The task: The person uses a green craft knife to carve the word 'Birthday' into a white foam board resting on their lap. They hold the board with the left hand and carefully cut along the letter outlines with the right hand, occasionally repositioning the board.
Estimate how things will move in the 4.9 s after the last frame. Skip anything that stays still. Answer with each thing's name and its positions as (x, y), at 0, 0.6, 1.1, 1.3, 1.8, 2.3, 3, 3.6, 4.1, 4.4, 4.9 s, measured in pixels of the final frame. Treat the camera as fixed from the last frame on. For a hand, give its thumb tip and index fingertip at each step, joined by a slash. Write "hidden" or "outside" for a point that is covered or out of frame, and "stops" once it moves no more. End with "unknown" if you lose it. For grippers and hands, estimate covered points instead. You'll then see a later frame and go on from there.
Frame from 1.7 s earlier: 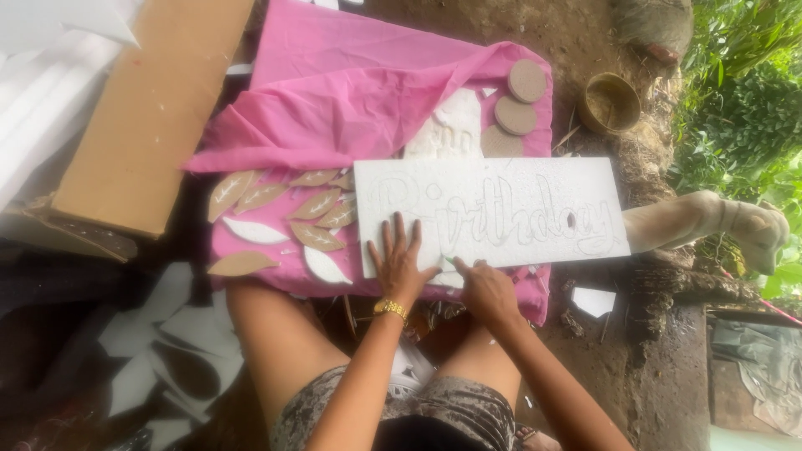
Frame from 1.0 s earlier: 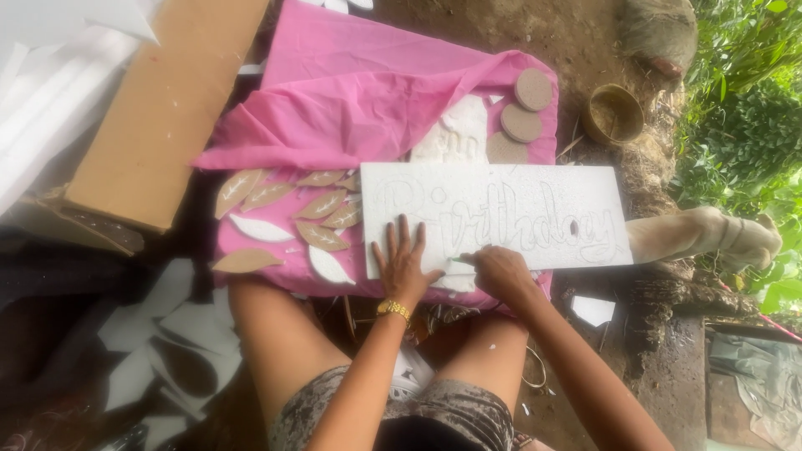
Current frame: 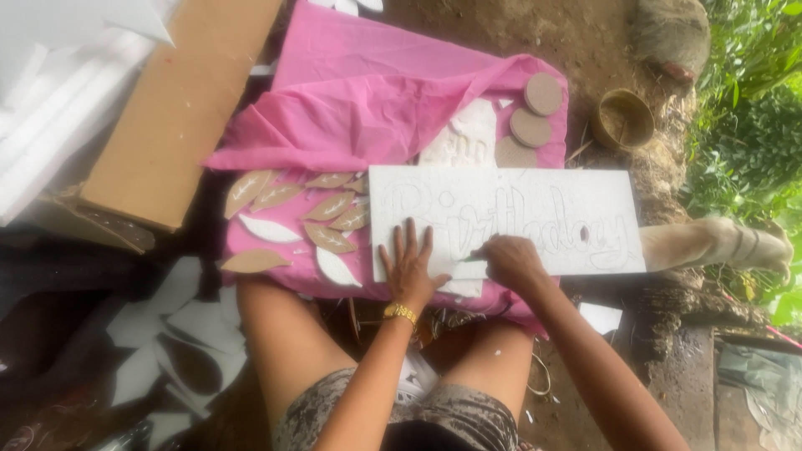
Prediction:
green craft knife: (476, 256) (478, 251) (478, 245) (477, 244) (479, 241) (480, 241) (475, 254) (474, 257) (469, 257) (466, 263) (462, 270)
right hand: (494, 266)/(471, 260) (492, 262)/(474, 258) (494, 248)/(481, 247) (491, 247)/(482, 245) (494, 241)/(486, 239) (494, 244)/(486, 241) (473, 272)/(476, 260) (472, 274)/(476, 262) (468, 270)/(469, 262) (463, 277)/(465, 269) (460, 280)/(457, 275)

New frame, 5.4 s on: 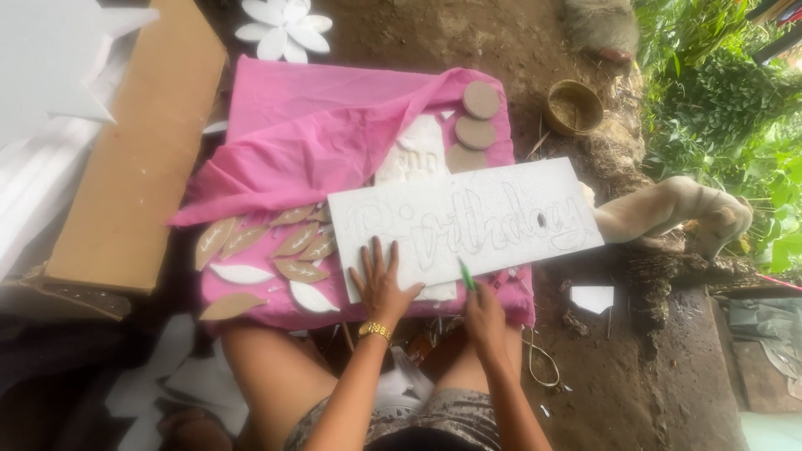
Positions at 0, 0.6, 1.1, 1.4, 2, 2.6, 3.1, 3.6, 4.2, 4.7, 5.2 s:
green craft knife: (467, 277) (437, 276) (429, 261) (432, 251) (429, 243) (427, 241) (426, 244) (432, 248) (418, 263) (416, 268) (416, 277)
left hand: (422, 286)/(396, 243) (365, 273)/(333, 253) (411, 281)/(391, 247) (414, 281)/(394, 247) (413, 281)/(393, 247) (413, 280)/(392, 246) (414, 281)/(392, 246) (413, 281)/(391, 247) (418, 291)/(394, 248) stops
right hand: (466, 294)/(462, 285) (440, 293)/(439, 286) (437, 274)/(427, 261) (443, 261)/(423, 251) (442, 251)/(423, 246) (436, 249)/(432, 247) (435, 251)/(435, 249) (444, 257)/(440, 252) (425, 282)/(420, 267) (424, 290)/(420, 275) (418, 300)/(418, 291)

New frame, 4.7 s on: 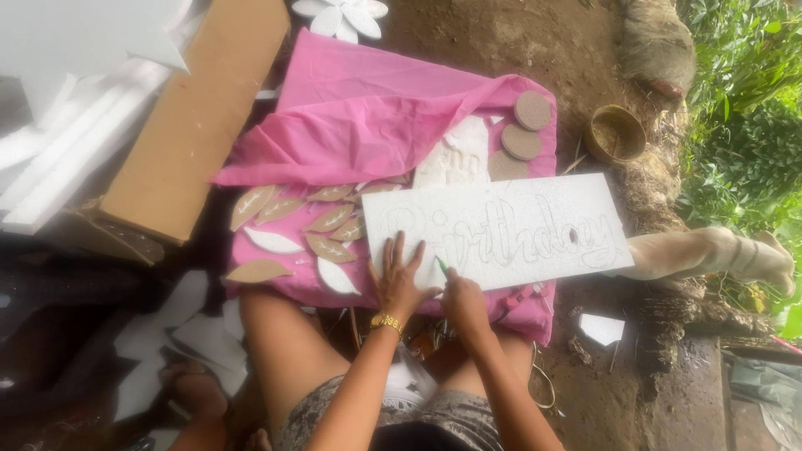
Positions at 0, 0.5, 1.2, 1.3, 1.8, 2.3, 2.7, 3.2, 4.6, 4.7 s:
white foam board with 'Birthday' lettering: (496, 234) (495, 234) (497, 242) (500, 239) (434, 191) (437, 189) (437, 187) (437, 185) stops
green craft knife: (442, 267) (440, 276) (461, 280) (469, 282) (458, 263) (461, 266) (460, 272) (460, 279) (452, 308) (452, 309)
left hand: (442, 290)/(424, 243) (439, 288)/(424, 242) (395, 244)/(364, 236) (403, 256)/(392, 251) (435, 310)/(427, 301) (453, 298)/(442, 249) (453, 296)/(442, 247) (443, 295)/(440, 247) stops
right hand: (447, 291)/(445, 275) (438, 299)/(440, 291) (461, 307)/(460, 289) (468, 311)/(469, 288) (469, 280)/(458, 265) (469, 291)/(459, 274) (470, 295)/(462, 279) (474, 303)/(467, 294) (454, 333)/(453, 332) (454, 338)/(453, 334)

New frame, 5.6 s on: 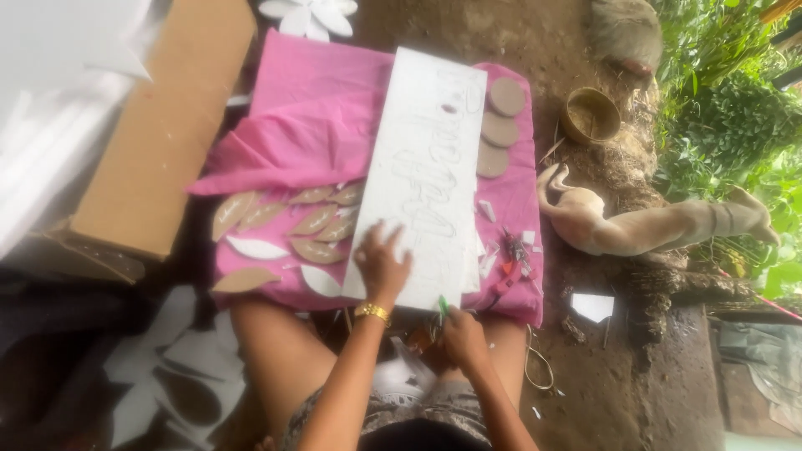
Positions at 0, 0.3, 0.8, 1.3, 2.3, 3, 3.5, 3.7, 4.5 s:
white foam board with 'Birthday' lettering: (419, 175) (429, 182) (381, 167) (340, 203) (341, 201) (336, 200) stops
green craft knife: (444, 306) (458, 314) (475, 313) (494, 249) (483, 258) (478, 269) (471, 273) (471, 272) (465, 276)
left hand: (409, 254)/(403, 227) (381, 216)/(365, 206) (355, 252)/(332, 244) (396, 309)/(384, 317) (469, 288)/(459, 234) (466, 286)/(459, 232) (466, 285)/(457, 233) (467, 285)/(458, 233) (447, 268)/(456, 238)
right hand: (442, 321)/(437, 314) (466, 333)/(457, 306) (482, 323)/(474, 299) (506, 263)/(489, 251) (490, 281)/(485, 270) (481, 284)/(482, 287) (476, 282)/(469, 290) (477, 278)/(471, 283) (465, 287)/(465, 289)

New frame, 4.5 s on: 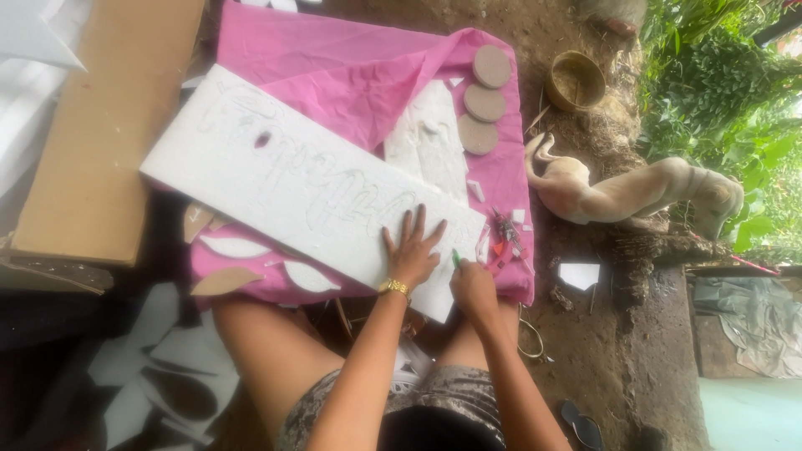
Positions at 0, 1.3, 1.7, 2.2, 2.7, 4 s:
green craft knife: (456, 259) (446, 279) (442, 288) (439, 291) (438, 293) (454, 296)
right hand: (457, 271)/(457, 272) (445, 301)/(451, 286) (443, 315)/(449, 296) (439, 318)/(445, 302) (430, 312)/(439, 296) (481, 309)/(453, 293)

